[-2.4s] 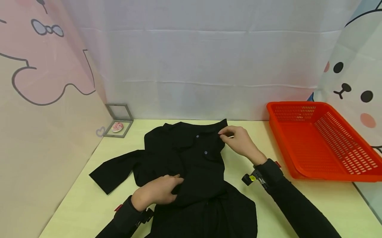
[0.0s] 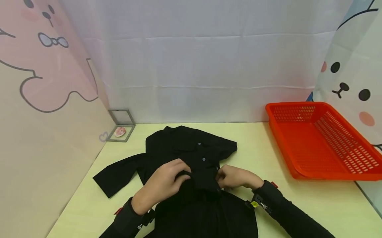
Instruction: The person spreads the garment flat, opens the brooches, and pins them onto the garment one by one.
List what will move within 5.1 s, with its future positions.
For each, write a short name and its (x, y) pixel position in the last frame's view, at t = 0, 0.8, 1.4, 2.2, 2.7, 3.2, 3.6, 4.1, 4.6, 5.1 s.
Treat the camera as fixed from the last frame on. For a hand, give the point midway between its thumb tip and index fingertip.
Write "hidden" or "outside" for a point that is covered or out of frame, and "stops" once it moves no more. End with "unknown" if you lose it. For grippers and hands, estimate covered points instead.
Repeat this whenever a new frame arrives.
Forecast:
left hand: (190, 176) (162, 168) (164, 176) (174, 186) (188, 166) (199, 167) (189, 166) (176, 158) (179, 158) (182, 166)
right hand: (219, 185) (247, 184) (252, 183) (232, 153) (216, 154) (201, 165) (208, 161) (220, 162) (234, 142) (233, 155)

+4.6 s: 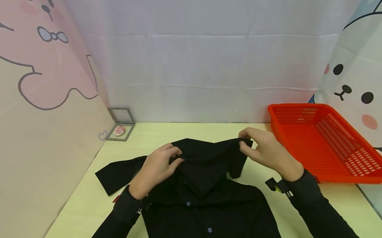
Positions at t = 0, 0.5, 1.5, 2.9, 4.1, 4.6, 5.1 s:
left hand: (181, 159) (184, 166) (194, 174) (185, 181) (183, 165) stops
right hand: (239, 143) (236, 156) (232, 148) (282, 130) (233, 142) (206, 145) (208, 144)

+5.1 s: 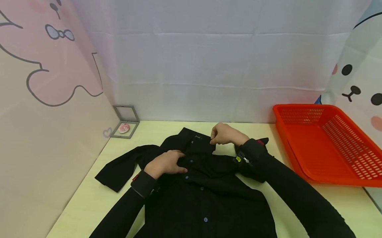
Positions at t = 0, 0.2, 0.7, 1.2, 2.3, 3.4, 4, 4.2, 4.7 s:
left hand: (185, 163) (186, 159) (185, 158) (180, 159) (151, 166) (167, 165) (170, 171) unknown
right hand: (211, 143) (215, 132) (220, 115) (218, 122) (262, 161) (246, 154) (264, 159) (263, 162) (268, 148)

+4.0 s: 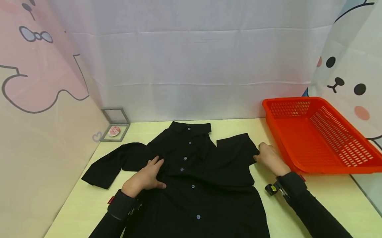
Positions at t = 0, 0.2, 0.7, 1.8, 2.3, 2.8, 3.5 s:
right hand: (257, 155) (256, 157) (260, 144) unknown

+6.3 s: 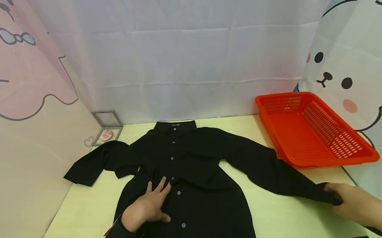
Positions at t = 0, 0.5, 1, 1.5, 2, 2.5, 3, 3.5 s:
black button-up shirt: hidden hidden (180, 182) (179, 181) (182, 178) (187, 176) (197, 176) (199, 174)

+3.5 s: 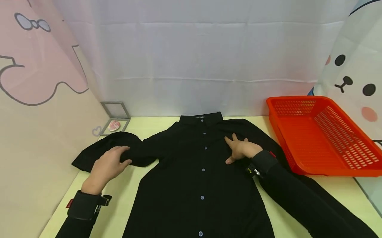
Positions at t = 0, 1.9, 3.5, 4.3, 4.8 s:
left hand: (130, 156) (103, 171) (136, 160) (127, 163) unknown

